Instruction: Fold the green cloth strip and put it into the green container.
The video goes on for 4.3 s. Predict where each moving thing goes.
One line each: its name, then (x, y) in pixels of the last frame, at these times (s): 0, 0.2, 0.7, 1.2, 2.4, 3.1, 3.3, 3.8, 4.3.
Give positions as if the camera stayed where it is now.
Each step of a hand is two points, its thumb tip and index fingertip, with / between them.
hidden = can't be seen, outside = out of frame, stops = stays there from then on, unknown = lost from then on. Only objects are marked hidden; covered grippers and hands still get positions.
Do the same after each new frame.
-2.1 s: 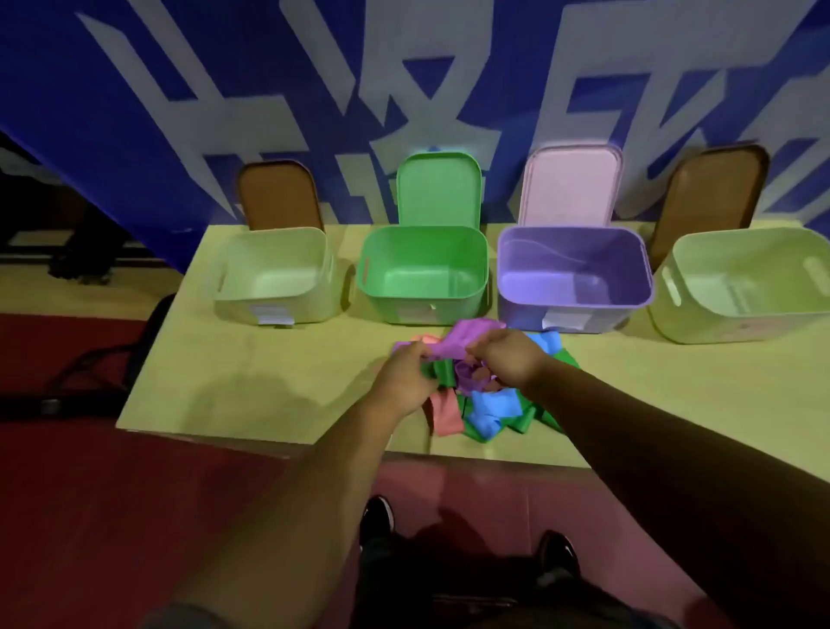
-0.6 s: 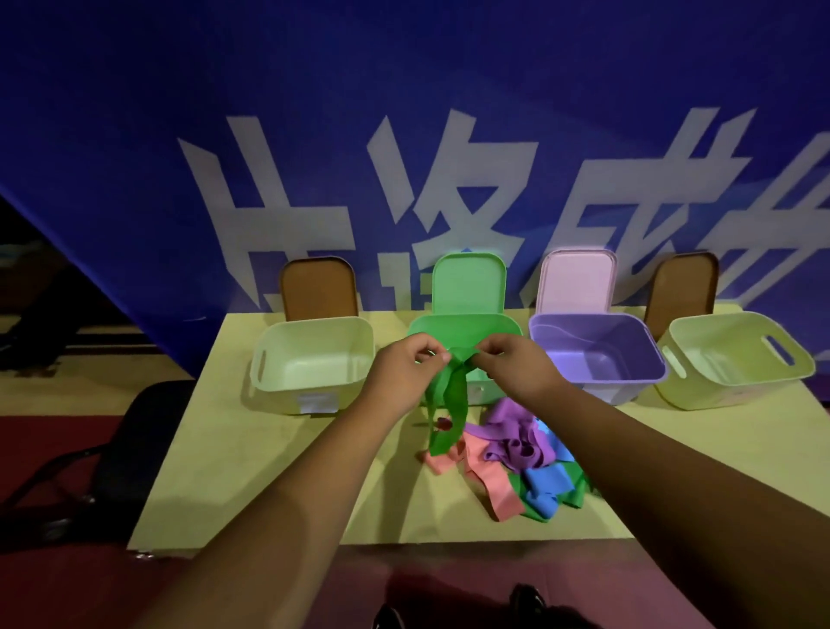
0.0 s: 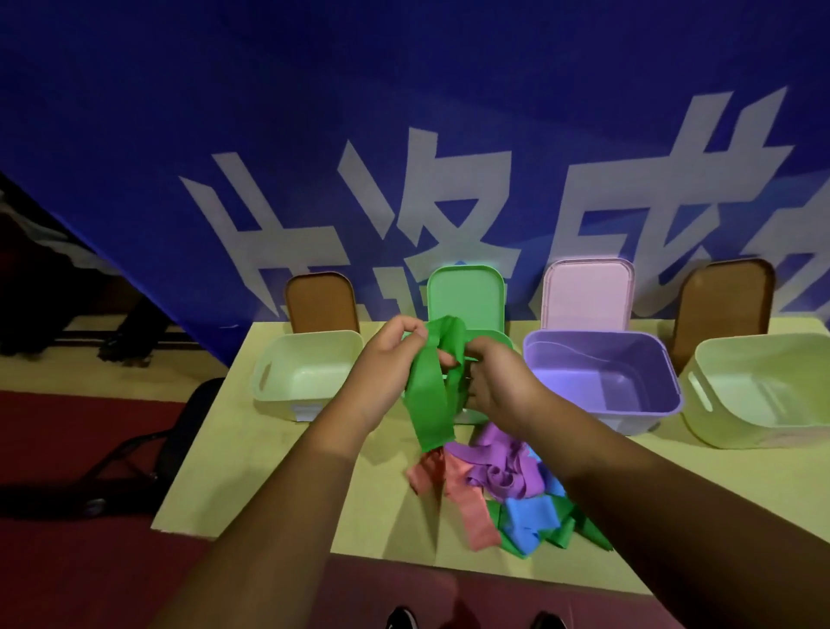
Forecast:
green cloth strip: (434, 383) (453, 381) (457, 344) (382, 335) (407, 326) (420, 262) (427, 283) (411, 199) (403, 188)
left hand: (427, 327)/(432, 338) (432, 323)/(437, 331) (389, 306)/(391, 301) (379, 312)/(382, 280) (382, 243)/(392, 237) (384, 198)/(386, 180) (383, 184)/(391, 179) (353, 84)/(365, 82) (339, 2)/(355, 22)
right hand: (460, 347)/(438, 354) (459, 331)/(445, 348) (489, 351)/(485, 367) (400, 326)/(416, 333) (396, 259)/(394, 273) (428, 209)/(417, 221) (432, 198)/(421, 211) (424, 92)/(406, 108) (411, 28)/(393, 56)

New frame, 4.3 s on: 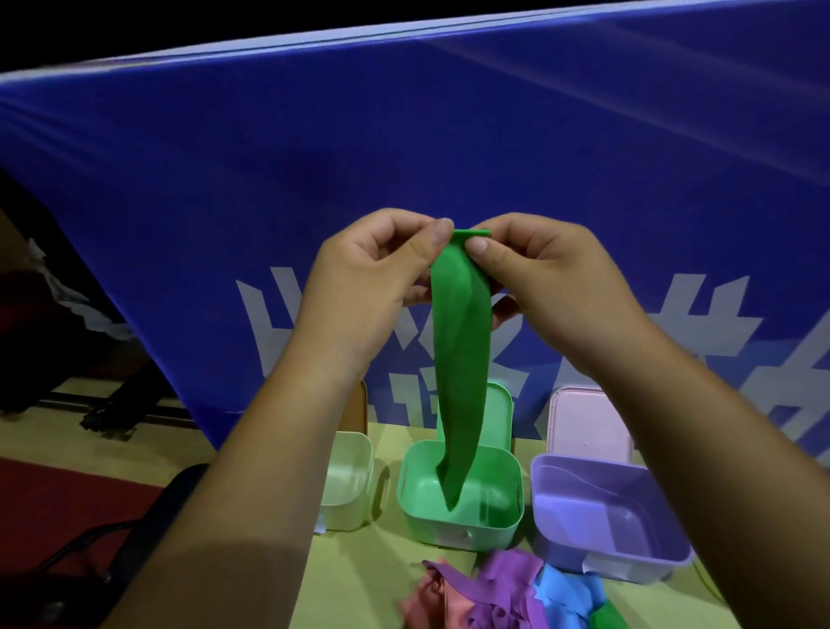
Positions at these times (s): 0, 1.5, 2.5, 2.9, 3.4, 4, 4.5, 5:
green cloth strip: (462, 350) (430, 378) (434, 374) (426, 359) (437, 362) (442, 356) (440, 346) (441, 357)
left hand: (436, 232)/(441, 239) (408, 303)/(414, 288) (401, 295)/(409, 291) (403, 300)/(402, 284) (409, 299)/(411, 280) (425, 294)/(423, 272) (425, 293)/(420, 267) (422, 302)/(421, 283)
right hand: (480, 247)/(463, 259) (444, 298)/(433, 291) (437, 292)/(429, 277) (432, 289)/(420, 283) (438, 290)/(433, 282) (451, 288)/(447, 276) (459, 287)/(447, 278) (448, 296)/(442, 282)

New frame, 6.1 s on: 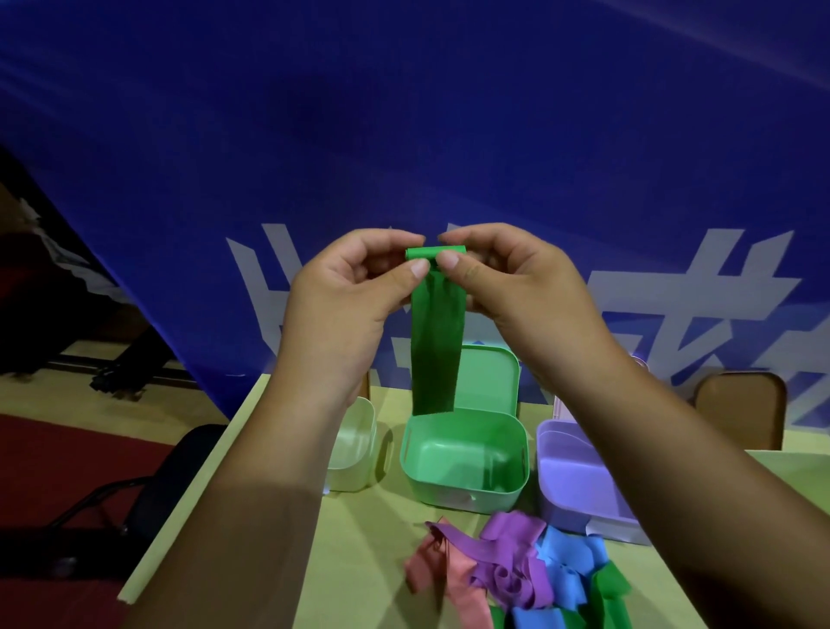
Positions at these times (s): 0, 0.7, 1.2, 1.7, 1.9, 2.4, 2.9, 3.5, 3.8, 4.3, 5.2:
green cloth strip: (437, 327) (443, 323) (444, 337) (438, 346) (430, 345) (431, 348) (408, 352) (422, 346) (433, 358) (434, 331) (463, 356)
left hand: (417, 270)/(416, 245) (416, 262)/(409, 247) (415, 270)/(408, 256) (411, 264)/(412, 260) (409, 273)/(407, 265) (410, 292)/(401, 265) (399, 300)/(395, 275) (405, 301)/(411, 288) (411, 298)/(396, 282) (448, 321)/(430, 294) (479, 326)/(475, 302)
right hand: (449, 258)/(444, 245) (458, 260)/(454, 240) (453, 268)/(453, 254) (453, 270)/(447, 254) (448, 278)/(441, 266) (439, 279)/(433, 268) (433, 287)/(426, 275) (447, 264)/(436, 285) (450, 260)/(440, 299) (455, 244)/(440, 277) (496, 264)/(478, 268)

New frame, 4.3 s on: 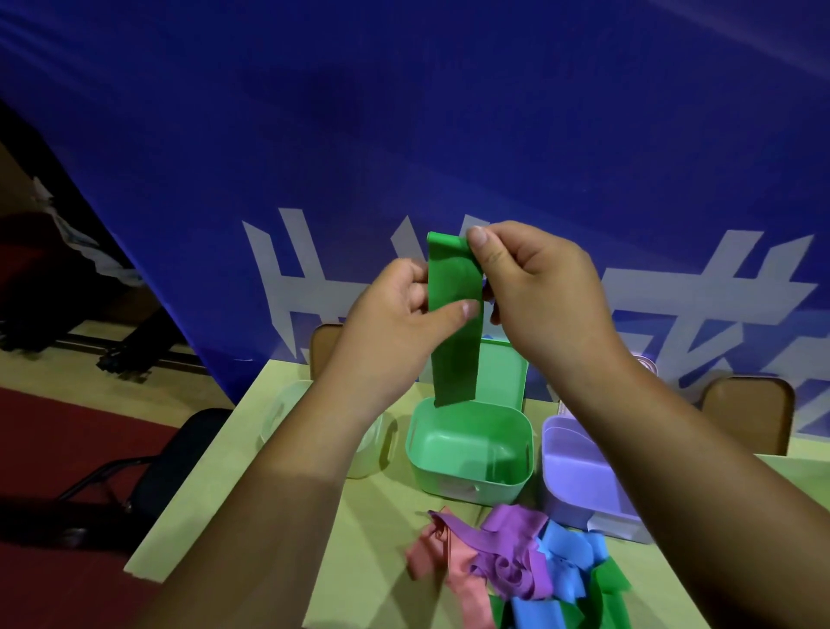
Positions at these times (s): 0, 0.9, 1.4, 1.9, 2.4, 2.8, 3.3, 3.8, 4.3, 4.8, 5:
green cloth strip: (455, 315) (484, 341) (535, 359) (580, 392) (519, 380) (468, 351) (429, 337) (420, 331) (409, 327) (415, 316) (420, 325)
left hand: (469, 307)/(451, 280) (501, 312)/(498, 289) (554, 322)/(552, 296) (598, 313)/(602, 328) (508, 287)/(533, 306) (445, 273)/(472, 278) (416, 263)/(422, 272) (402, 271)/(405, 276) (397, 270)/(399, 273) (397, 275)/(408, 278) (396, 274)/(411, 276)
right hand: (482, 229)/(465, 262) (520, 251)/(502, 255) (565, 287)/(559, 278) (597, 323)/(598, 307) (541, 311)/(529, 295) (483, 294)/(475, 271) (443, 291)/(433, 267) (431, 280)/(428, 272) (432, 274)/(426, 268) (437, 276)/(432, 262) (437, 278)/(433, 264)

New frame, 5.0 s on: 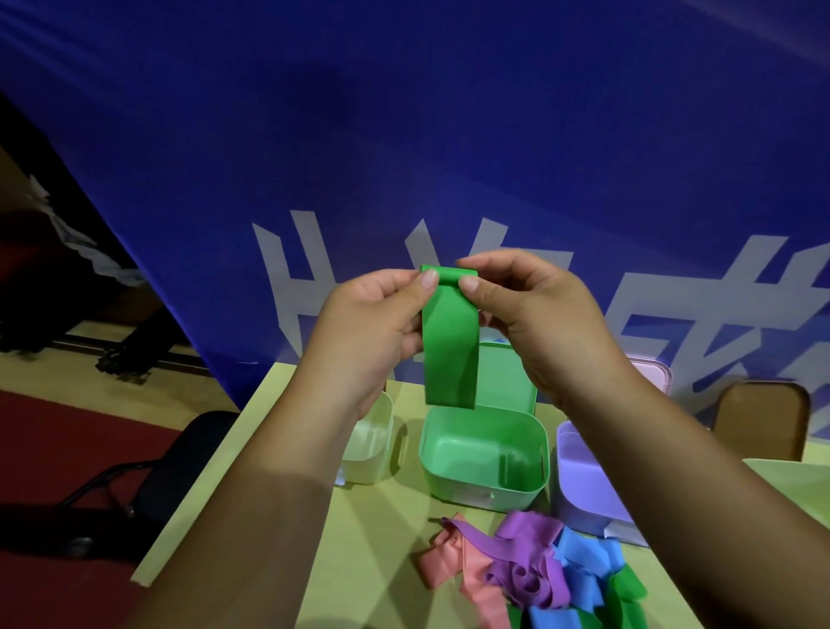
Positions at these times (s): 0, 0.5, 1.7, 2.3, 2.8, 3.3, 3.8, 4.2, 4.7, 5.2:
green cloth strip: (450, 335) (448, 337) (446, 353) (444, 346) (439, 341) (430, 350) (423, 337) (415, 331) (404, 336) (390, 334)
left hand: (427, 282)/(440, 283) (431, 278)/(440, 287) (429, 306)/(435, 294) (427, 318)/(426, 302) (425, 317)/(425, 297) (420, 316)/(419, 296) (414, 315)/(408, 290) (416, 313)/(395, 277) (394, 326)/(382, 287) (376, 323)/(368, 293)
right hand: (468, 286)/(463, 271) (467, 287)/(462, 270) (465, 309)/(457, 293) (469, 304)/(459, 298) (460, 301)/(454, 302) (454, 317)/(454, 300) (457, 311)/(449, 298) (442, 296)/(431, 313) (437, 316)/(419, 308) (417, 322)/(411, 306)

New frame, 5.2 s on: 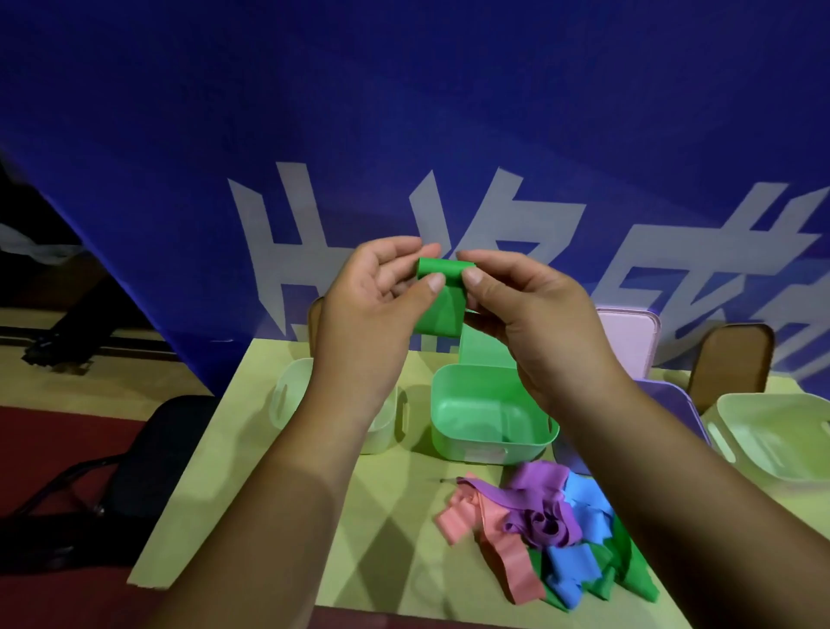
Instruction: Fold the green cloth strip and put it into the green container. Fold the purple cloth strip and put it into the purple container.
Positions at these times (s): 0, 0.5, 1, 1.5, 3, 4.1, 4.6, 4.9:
green cloth strip: (444, 292) (454, 278) (527, 265) (595, 269) (558, 388) (514, 422) (518, 415) (530, 411)
left hand: (431, 280)/(418, 247) (440, 275)/(439, 251) (509, 270)/(509, 241) (587, 283)/(586, 257) (561, 382)/(543, 372) (513, 419)/(500, 421) (516, 410)/(505, 416) (517, 396)/(518, 396)
right hand: (474, 277)/(463, 261) (479, 273)/(481, 255) (548, 259)/(537, 247) (615, 272)/(599, 263) (558, 393)/(567, 391) (571, 409)/(555, 404) (577, 413)/(562, 408) (577, 417)/(565, 419)

